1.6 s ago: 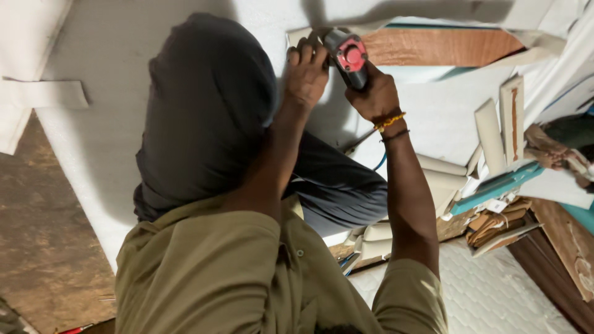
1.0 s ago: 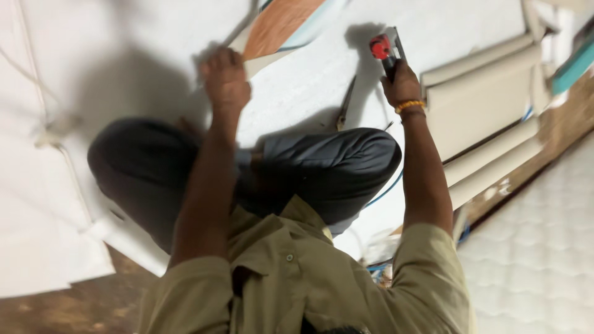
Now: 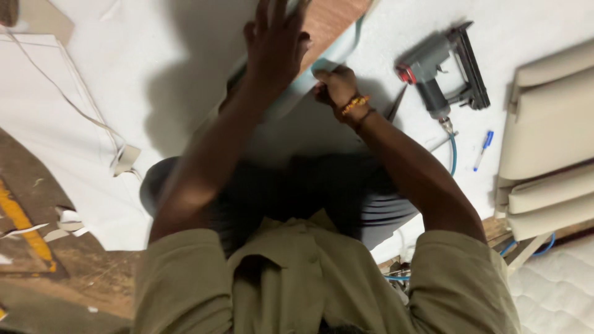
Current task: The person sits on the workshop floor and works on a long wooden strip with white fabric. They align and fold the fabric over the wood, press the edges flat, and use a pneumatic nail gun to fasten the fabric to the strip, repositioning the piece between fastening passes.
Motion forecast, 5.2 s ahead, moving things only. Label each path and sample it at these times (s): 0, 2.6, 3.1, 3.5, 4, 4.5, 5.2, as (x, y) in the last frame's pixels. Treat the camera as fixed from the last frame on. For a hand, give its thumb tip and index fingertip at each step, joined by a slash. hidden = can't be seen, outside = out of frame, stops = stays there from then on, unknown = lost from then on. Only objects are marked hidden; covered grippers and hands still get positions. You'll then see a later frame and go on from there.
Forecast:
grey and red pneumatic nail gun: (442, 71) (444, 58) (350, 69) (444, 25) (443, 57) (439, 62) (439, 62)
long wooden strip wrapped in white fabric: (316, 37) hidden hidden hidden (294, 39) (328, 62) (296, 57)
right hand: (315, 68)/(316, 71) (430, 91)/(439, 74) (352, 100)/(352, 87) (422, 67)/(444, 38) (376, 84)/(386, 63) (295, 85)/(297, 75) (368, 11)/(342, 42)

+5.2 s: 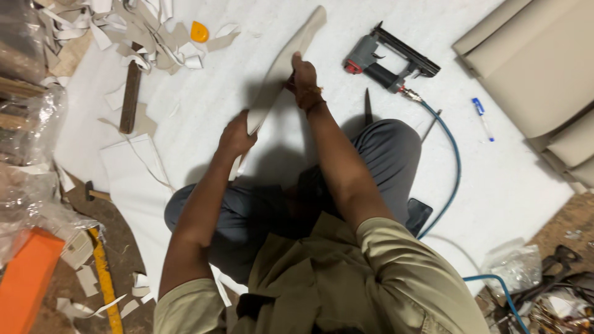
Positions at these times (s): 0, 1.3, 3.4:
long wooden strip wrapped in white fabric: (272, 88) (253, 111) (249, 115)
left hand: (255, 131)/(249, 105) (279, 65)/(277, 41) (277, 65)/(276, 66)
right hand: (295, 37)/(291, 62) (276, 31)/(269, 45) unknown

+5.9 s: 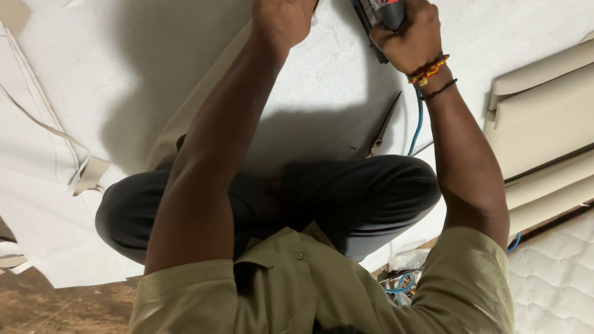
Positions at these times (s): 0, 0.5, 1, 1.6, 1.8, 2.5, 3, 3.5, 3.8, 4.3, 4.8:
grey and red pneumatic nail gun: (381, 17) (379, 17) outside (444, 45) stops
long wooden strip wrapped in white fabric: hidden hidden hidden (243, 30) outside (369, 152) (321, 169) (327, 128) (297, 139) (273, 139) (282, 108)
right hand: (387, 27)/(388, 13) (382, 28)/(387, 10) (425, 14)/outside (379, 74)/(387, 54) (350, 97)/(353, 81) (408, 145)/(419, 94) (284, 245)/(358, 239) (292, 219)/(357, 179) (277, 198)/(324, 146) (269, 188)/(298, 140) (270, 164)/(304, 110)

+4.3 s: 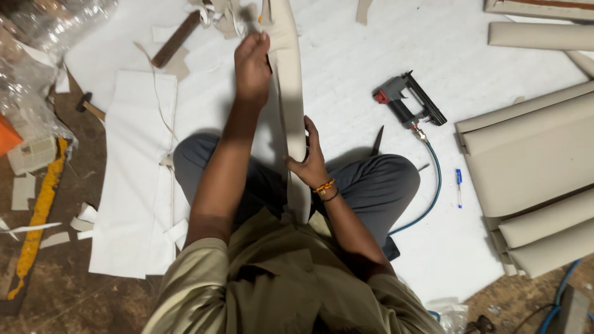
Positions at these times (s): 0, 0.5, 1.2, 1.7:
long wooden strip wrapped in white fabric: (291, 102) (300, 103) (313, 115) (312, 114)
left hand: (263, 33)/(267, 41) (282, 15)/(280, 25) (316, 47)/(318, 56) (311, 53)/(311, 64)
right hand: (287, 158)/(307, 118) (289, 139)/(311, 99) (297, 134)/(316, 115) (309, 98)/(325, 70)

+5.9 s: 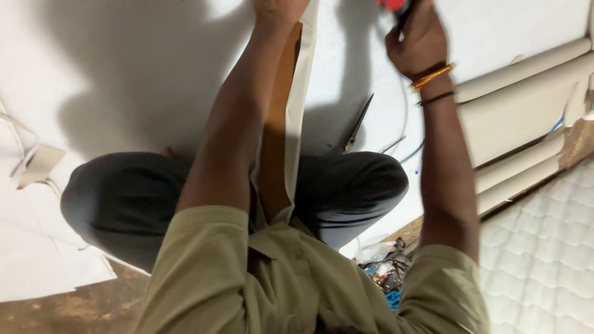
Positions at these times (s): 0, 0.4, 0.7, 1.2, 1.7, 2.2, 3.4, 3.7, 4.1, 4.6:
grey and red pneumatic nail gun: (397, 7) (378, 44) (378, 44) (378, 44) (378, 44) (378, 44) (374, 36) (402, 17) (353, 1) (407, 3)
long wooden strip wrapped in white fabric: hidden (285, 86) (279, 87) (282, 80) (277, 79) (276, 89) (284, 96) (294, 104) stops
right hand: (404, 26)/(412, 2) (294, 50)/(328, 25) (279, 50)/(318, 20) (271, 54)/(313, 22) (269, 58)/(302, 21) (274, 75)/(302, 4) (349, 70)/(370, 48) (398, 45)/(405, 24) (371, 15)/(378, 5) (409, 28)/outside

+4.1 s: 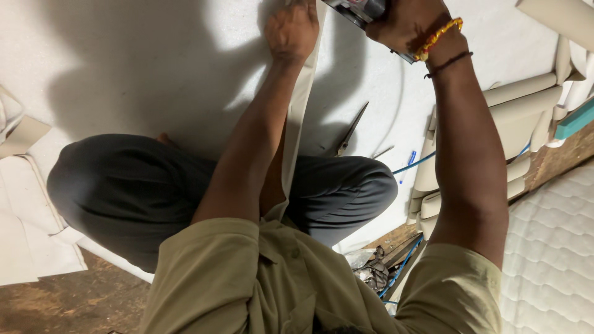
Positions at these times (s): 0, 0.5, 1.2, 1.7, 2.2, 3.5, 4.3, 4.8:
grey and red pneumatic nail gun: (360, 11) (408, 20) (386, 69) (386, 69) (386, 69) (386, 69) (336, 45) (316, 39)
long wooden strip wrapped in white fabric: (297, 102) (296, 101) (279, 90) (280, 83) (271, 87) (273, 97) (284, 114) (282, 113)
left hand: outside/(306, 6) outside/(301, 8) outside outside/(283, 3) outside/(266, 12) (275, 5)/(274, 27) (290, 18)/(283, 26) (291, 19)/(288, 20)
right hand: (376, 26)/(383, 18) (408, 43)/(426, 8) (267, 76)/(306, 40) (268, 70)/(313, 34) (266, 78)/(294, 37) (319, 69)/(329, 46) (357, 77)/(349, 49) (339, 61)/(343, 38)

